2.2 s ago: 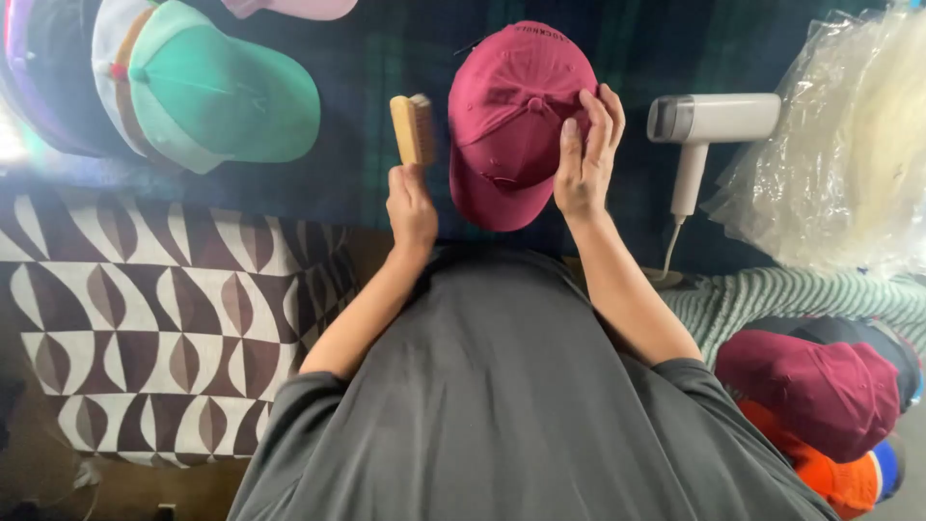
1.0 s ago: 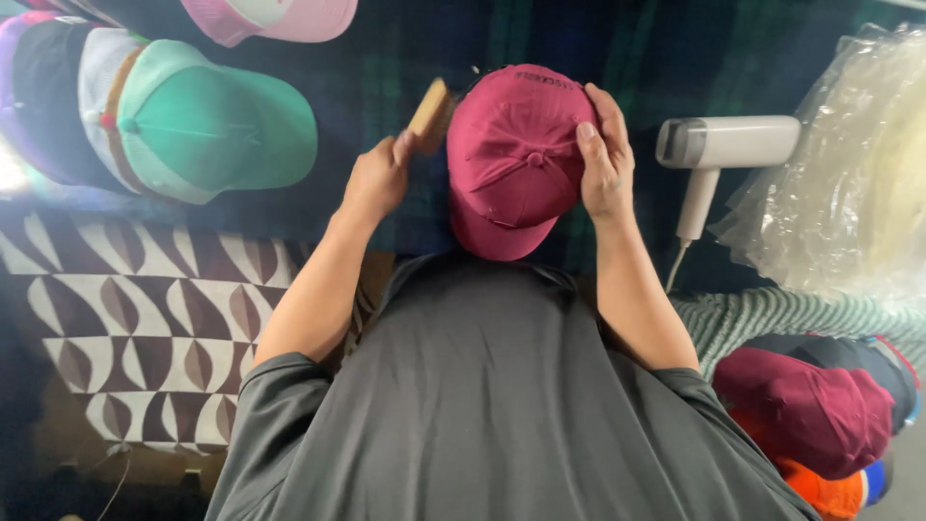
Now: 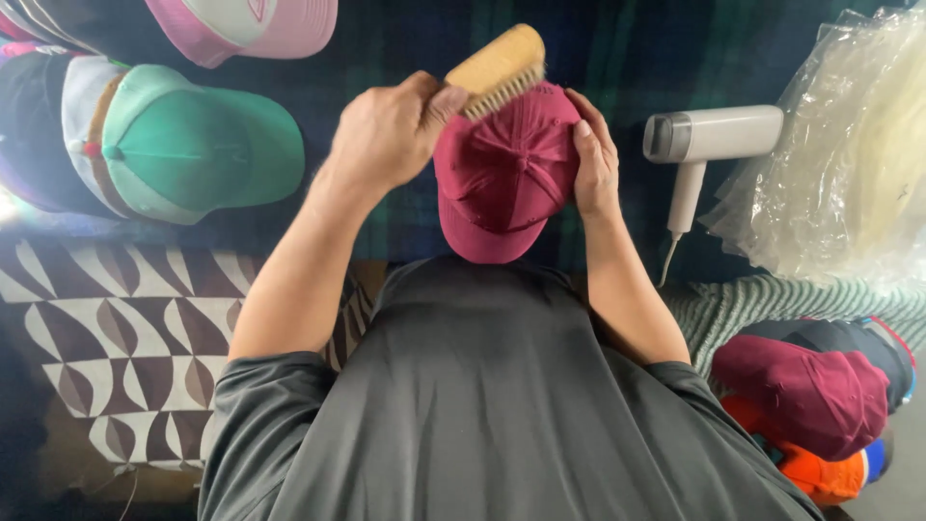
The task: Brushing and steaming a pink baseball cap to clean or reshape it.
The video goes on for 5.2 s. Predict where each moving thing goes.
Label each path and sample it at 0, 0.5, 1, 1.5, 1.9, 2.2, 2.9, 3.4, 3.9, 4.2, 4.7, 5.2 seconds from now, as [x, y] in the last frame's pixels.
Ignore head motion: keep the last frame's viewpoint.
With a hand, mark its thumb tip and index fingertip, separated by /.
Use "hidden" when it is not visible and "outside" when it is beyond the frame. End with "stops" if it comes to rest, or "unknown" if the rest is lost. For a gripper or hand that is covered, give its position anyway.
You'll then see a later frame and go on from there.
wooden bristle brush: [489, 75] [397, 121] [504, 141] [587, 100] [612, 95] [623, 136] [592, 183] [577, 198] [620, 106] [585, 91] [598, 107] [590, 179]
left hand: [459, 94]/[436, 104] [406, 167]/[421, 191] [498, 199]/[460, 145] [491, 165]/[466, 109] [487, 130]/[494, 95] [519, 108]/[531, 77] [511, 89]/[508, 107] [508, 81]/[526, 73] [457, 106]/[457, 65] [447, 216]/[441, 198] [449, 215]/[450, 203] [450, 214]/[451, 205]
right hand: [580, 124]/[568, 95] [496, 210]/[509, 192] [544, 182]/[548, 152] [632, 147]/[619, 142] [642, 140]/[621, 152] [618, 187]/[599, 201] [599, 240]/[596, 234] [581, 245]/[578, 235] [638, 145]/[642, 159] [612, 140]/[602, 156] [624, 137]/[617, 154] [578, 235]/[585, 224]

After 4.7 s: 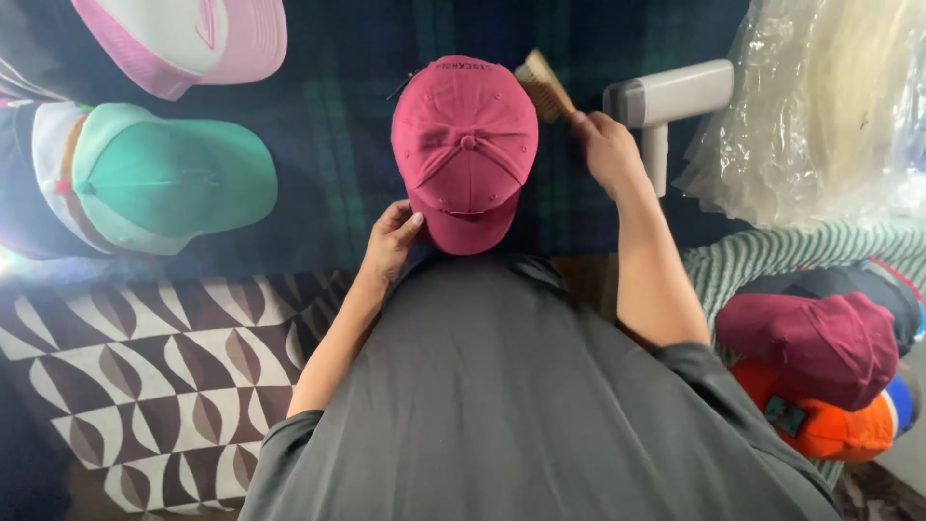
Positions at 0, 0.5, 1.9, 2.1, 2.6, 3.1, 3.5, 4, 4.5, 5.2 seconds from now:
wooden bristle brush: [547, 88] [554, 161] [480, 100] [378, 100] [377, 174] [386, 167] [380, 196] [431, 260] [426, 274] [569, 186]
left hand: [423, 215]/[422, 203] [423, 214]/[423, 205] [453, 137]/[444, 82] [360, 140]/[362, 115] [372, 200]/[370, 190] [385, 209]/[379, 179] [384, 230]/[395, 227] [366, 225]/[404, 216] [364, 212]/[423, 219] [418, 212]/[424, 215]
right hand: [576, 112]/[574, 131] [552, 216]/[557, 206] [494, 165]/[508, 133] [493, 146]/[503, 102] [508, 112]/[514, 74] [509, 116]/[515, 78] [449, 267]/[452, 251] [458, 287]/[463, 263] [450, 289]/[456, 275] [579, 214]/[586, 206]

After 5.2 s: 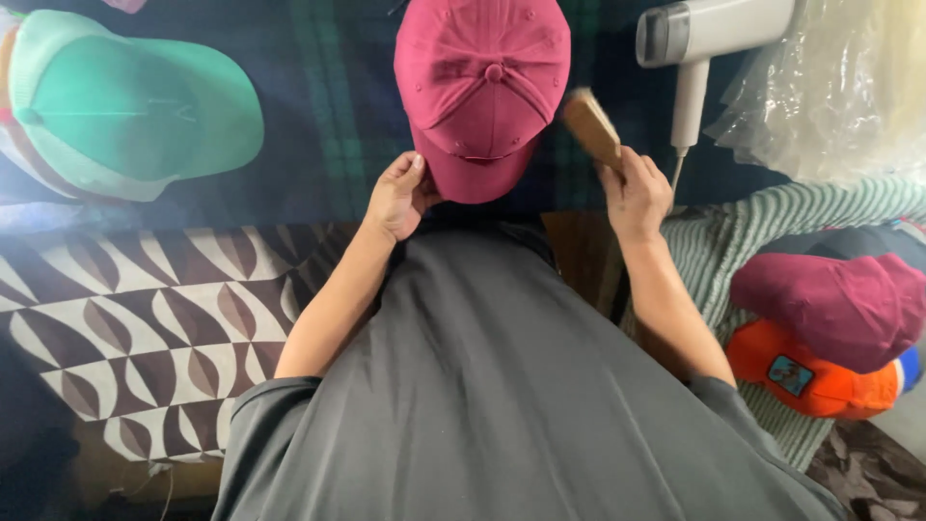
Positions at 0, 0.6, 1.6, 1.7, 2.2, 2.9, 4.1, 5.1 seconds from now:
dark pink baseball cap: [482, 84] [477, 83] [509, 85] [504, 87] [481, 92] [478, 81] [478, 94] [482, 89]
wooden bristle brush: [593, 130] [470, 150] [588, 5] [608, 5] outside [602, 50] outside [616, 26]
left hand: [421, 158]/[428, 162] [421, 164]/[426, 162] [437, 75]/[421, 31] [423, 57]/[421, 29] outside stops
right hand: [601, 163]/[611, 153] [512, 175]/[529, 152] [609, 40]/[611, 85] [638, 43]/[634, 72] outside/[622, 24] [617, 102]/[599, 131] [569, 36]/[564, 25] [625, 83]/[599, 80]

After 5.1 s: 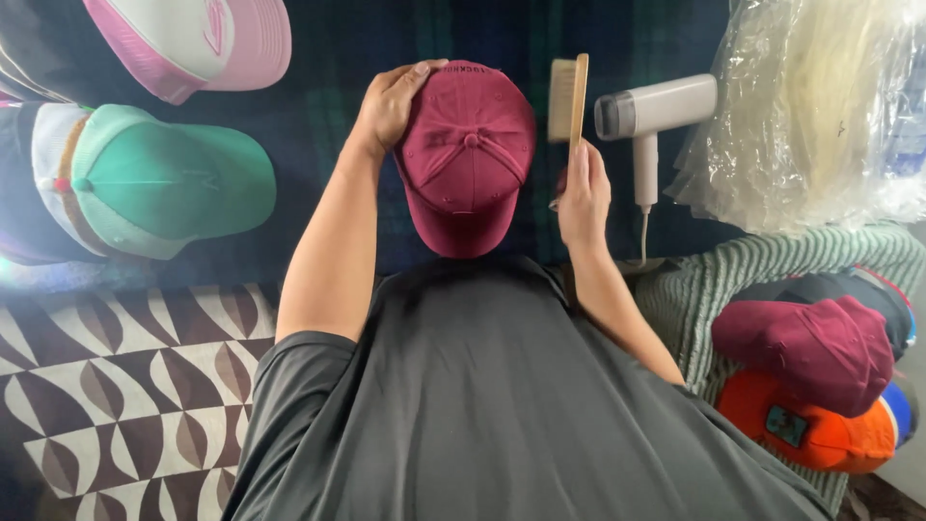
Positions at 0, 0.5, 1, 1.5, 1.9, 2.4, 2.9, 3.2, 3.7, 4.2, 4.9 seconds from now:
wooden bristle brush: [570, 104] [553, 151] [556, 149] [537, 114] [552, 165] [476, 115] [514, 134] [452, 40] [470, 44] [438, 56] [375, 81]
left hand: [425, 64]/[446, 65] [425, 60]/[446, 61] [426, 63]/[446, 64] [423, 60]/[446, 62] [428, 64]/[447, 65] [473, 166]/[457, 124] [486, 153]/[506, 105] [412, 53]/[429, 30] [478, 46]/[455, 39] [417, 64]/[412, 46] [367, 117]/[344, 84]
right hand: [582, 146]/[562, 145] [563, 181]/[547, 190] [569, 197]/[570, 185] [551, 127]/[550, 152] [564, 194]/[556, 214] [468, 187]/[472, 185] [467, 198]/[471, 186] [470, 197]/[471, 185] [468, 186]/[470, 187] [473, 183]/[489, 165] [480, 183]/[495, 163]

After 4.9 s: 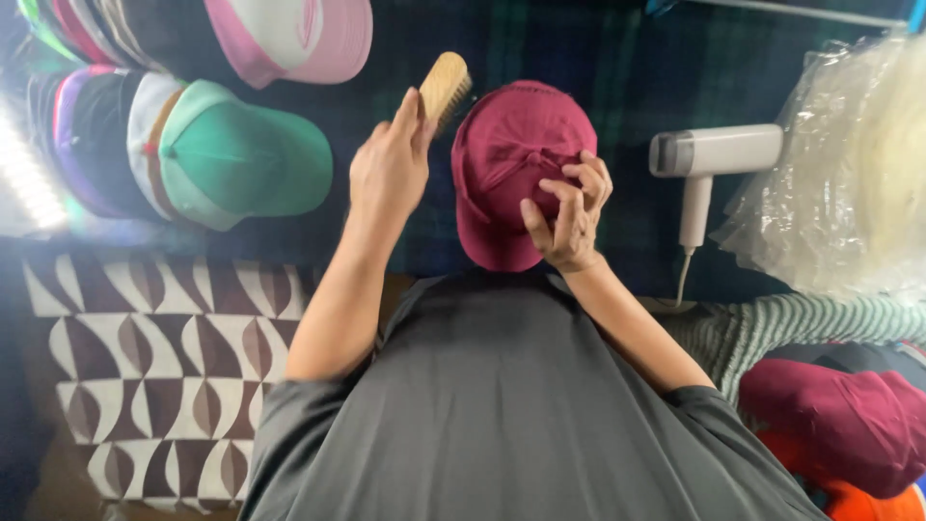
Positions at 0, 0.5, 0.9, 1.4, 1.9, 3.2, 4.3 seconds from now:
wooden bristle brush: [443, 93] [423, 166] [420, 174] [442, 110] [417, 163] [435, 181] [553, 149]
left hand: [430, 126]/[413, 91] [415, 193]/[406, 168] [414, 201]/[400, 176] [422, 126]/[421, 111] [404, 190]/[395, 165] [426, 207]/[419, 179] [447, 212]/[437, 185]
right hand: [529, 202]/[546, 186] [542, 171]/[551, 137] [543, 170]/[560, 135] [542, 173]/[559, 138] [542, 172]/[557, 138] [546, 178]/[562, 148] [569, 189]/[597, 148]

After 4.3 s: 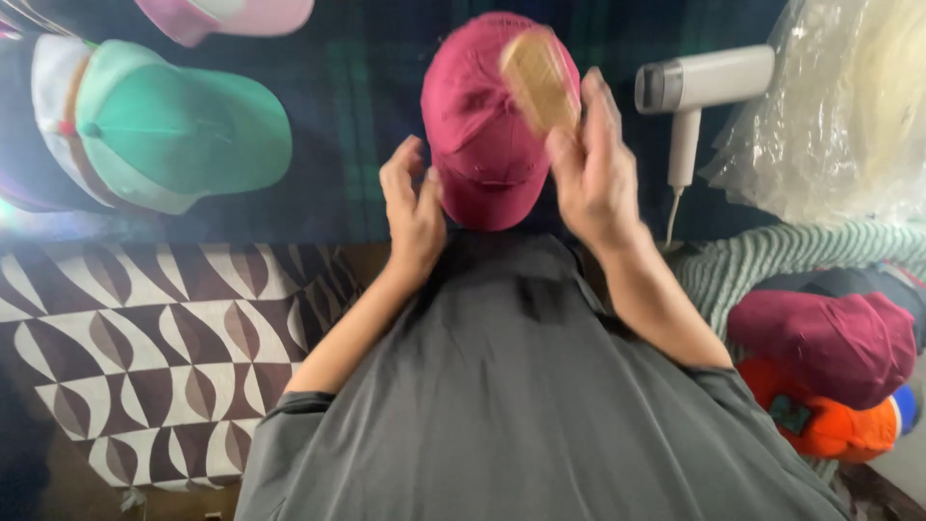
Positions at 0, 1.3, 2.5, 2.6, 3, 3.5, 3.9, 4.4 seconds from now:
dark pink baseball cap: [493, 119] [498, 118] [498, 116] [498, 115] [502, 110] [511, 32] [512, 29] [536, 89]
wooden bristle brush: [543, 87] [641, 155] [595, 114] [597, 110] [603, 116] hidden hidden hidden
left hand: [430, 170]/[416, 140] [434, 164]/[437, 161] [434, 164]/[437, 159] [428, 154]/[427, 142] [436, 131]/[420, 92] [446, 42]/[431, 8] [435, 77]/[433, 57] [459, 131]/[446, 114]
right hand: [562, 133]/[592, 81] [646, 179]/[653, 194] [580, 149]/[593, 135] [585, 136]/[592, 119] [567, 111]/[566, 76] [588, 27]/[570, 17] [599, 42]/[579, 50] [605, 115]/[605, 67]

